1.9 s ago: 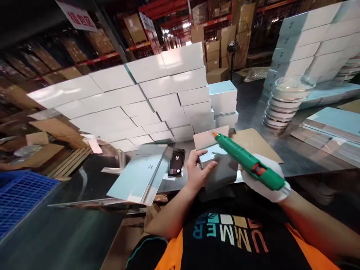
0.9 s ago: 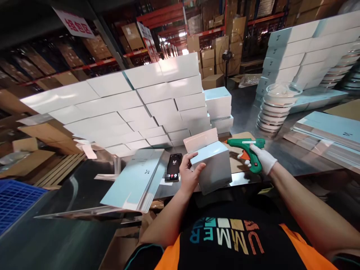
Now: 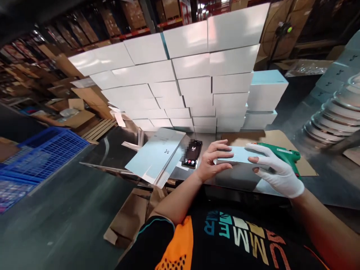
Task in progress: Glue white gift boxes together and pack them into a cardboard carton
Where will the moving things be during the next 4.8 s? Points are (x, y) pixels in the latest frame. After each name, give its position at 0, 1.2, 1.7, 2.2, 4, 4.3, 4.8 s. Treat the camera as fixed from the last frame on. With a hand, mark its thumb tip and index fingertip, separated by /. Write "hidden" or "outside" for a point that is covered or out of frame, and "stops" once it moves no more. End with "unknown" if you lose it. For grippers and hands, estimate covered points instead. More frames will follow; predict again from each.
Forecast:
green hot glue gun: (283, 155) (283, 155) (283, 155) hidden hidden hidden (320, 147)
white and pale blue gift box: (239, 165) (277, 68) stops
white and pale blue gift box: (157, 154) (157, 152) (244, 155) (264, 152) (250, 160) (251, 158) (252, 165)
left hand: (234, 168)/(233, 157) (150, 143)/(143, 144) (216, 167)/(223, 164) (253, 171)/(213, 132) (247, 158)/(231, 143) (247, 160)/(232, 144) (242, 157)/(227, 143)
right hand: (253, 167)/(249, 161) (316, 66)/(301, 83) (278, 151)/(255, 139) unknown

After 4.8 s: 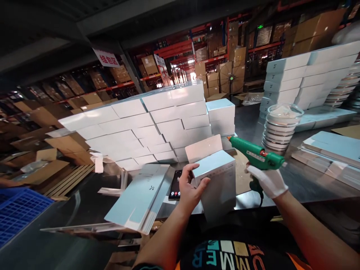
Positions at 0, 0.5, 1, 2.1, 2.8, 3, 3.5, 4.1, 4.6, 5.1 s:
green hot glue gun: (256, 155) (248, 168) (248, 168) (248, 168) (248, 168) (248, 168) (248, 168) (248, 168) (249, 173) (250, 178)
white and pale blue gift box: (215, 180) (219, 183) (219, 189) (208, 164) (233, 182) (229, 182) (216, 179) (216, 182) (215, 178) (218, 178)
round plastic-wrapped glass lid: (285, 113) (285, 113) (285, 113) (282, 102) (230, 163) (224, 171) (212, 172) hidden hidden hidden
left hand: (208, 176)/(198, 166) (206, 176)/(200, 166) (209, 187)/(207, 176) (200, 183)/(186, 168) (222, 209)/(208, 183) (220, 205)/(200, 176) (213, 192)/(207, 183) (212, 197)/(202, 176) (203, 178)/(201, 170) (213, 179)/(207, 171)
right hand: (243, 161)/(244, 162) (238, 156)/(234, 154) (229, 183)/(223, 175) (290, 106)/(291, 107) (246, 172)/(243, 145) (234, 191)/(243, 164) (232, 186)/(231, 165) (222, 170)/(227, 161) unknown

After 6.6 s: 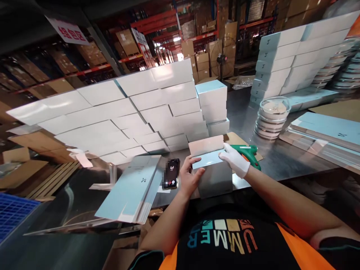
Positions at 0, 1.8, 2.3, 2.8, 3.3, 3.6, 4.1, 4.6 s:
white and pale blue gift box: (211, 167) (201, 88) stops
left hand: (203, 168)/(199, 160) (156, 183)/(154, 180) (167, 186)/(163, 181) (172, 189)/(161, 181) (171, 185)/(160, 176) (163, 173)/(168, 163) (171, 186)/(165, 175) (177, 185)/(165, 175)

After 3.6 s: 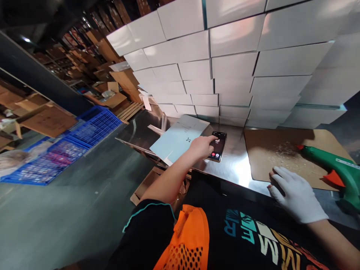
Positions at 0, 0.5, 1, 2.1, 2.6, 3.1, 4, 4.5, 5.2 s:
left hand: (208, 145)/(216, 137) (210, 160)/(207, 147) (214, 162)/(207, 147) (216, 165)/(213, 154) (216, 165)/(212, 155) (217, 165)/(208, 150) (221, 153)/(208, 135) (208, 142)/(213, 134) (206, 142)/(210, 133)

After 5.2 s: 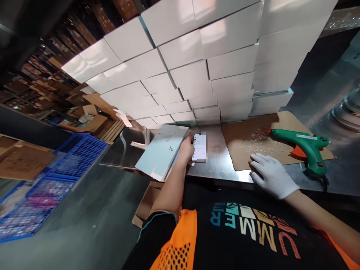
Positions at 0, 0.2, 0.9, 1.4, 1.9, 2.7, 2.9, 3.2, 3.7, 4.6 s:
black smartphone: (199, 147) (199, 147) (199, 147) (199, 147) (199, 147) (199, 147) (199, 147) (199, 147) (200, 147) (184, 149)
left hand: (190, 144)/(193, 134) (187, 149)/(193, 141) (187, 154)/(194, 144) (189, 154)/(195, 148) (187, 155)/(194, 149) (192, 163)/(195, 157) (194, 164)/(196, 158) (195, 164)/(197, 158) (208, 156)/(191, 143) (191, 159)/(169, 149)
right hand: (251, 168)/(250, 165) (251, 168)/(250, 166) (251, 168)/(249, 166) (251, 168)/(249, 166) (250, 168)/(250, 166) (251, 168)/(249, 164) (251, 168)/(250, 165) (249, 169)/(249, 165) (233, 169)/(233, 164) (216, 165)/(212, 157)

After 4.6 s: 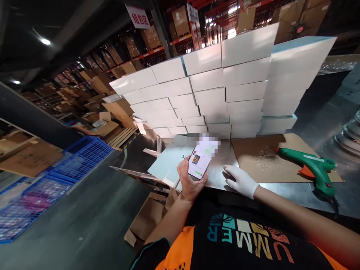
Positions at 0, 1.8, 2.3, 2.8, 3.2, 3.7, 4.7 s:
black smartphone: (201, 158) (149, 151) (195, 157) (198, 162) stops
left hand: (204, 170)/(188, 157) (148, 154)/(143, 154) (195, 166)/(187, 158) (200, 178)/(190, 167) (204, 187)/(197, 173) stops

